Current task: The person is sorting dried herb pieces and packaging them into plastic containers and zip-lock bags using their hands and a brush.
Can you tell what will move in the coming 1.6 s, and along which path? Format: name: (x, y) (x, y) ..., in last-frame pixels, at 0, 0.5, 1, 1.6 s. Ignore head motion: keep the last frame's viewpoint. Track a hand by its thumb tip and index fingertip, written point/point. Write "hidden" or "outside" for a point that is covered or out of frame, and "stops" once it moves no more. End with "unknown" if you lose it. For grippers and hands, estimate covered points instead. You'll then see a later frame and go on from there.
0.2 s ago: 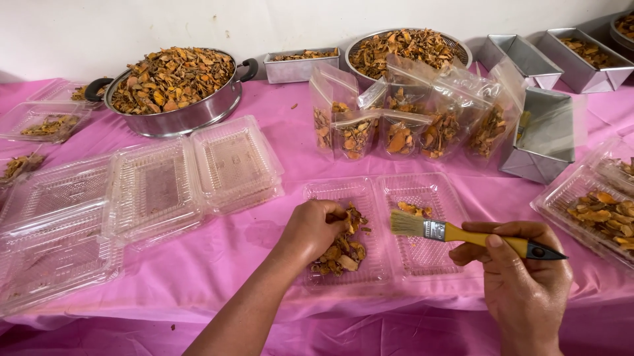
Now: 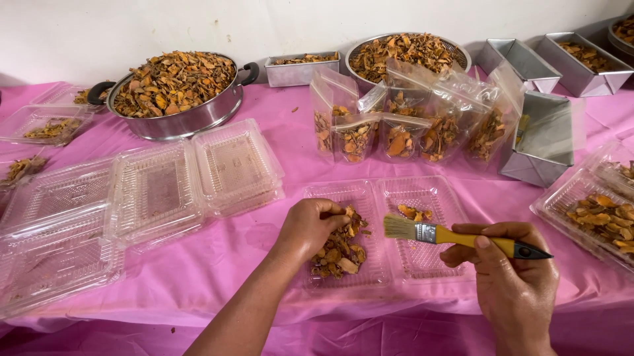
yellow-handled paintbrush: (464, 239) (455, 230) (440, 213) (506, 215)
dried herb piece: hidden hidden (357, 220) (406, 209)
left hand: (350, 219)/(348, 217) (348, 218)/(351, 213) (357, 222)/(360, 215) (401, 215)/(401, 210)
right hand: (481, 240)/(484, 234) (474, 233)/(478, 225) (457, 218)/(459, 214) (539, 221)/(541, 222)

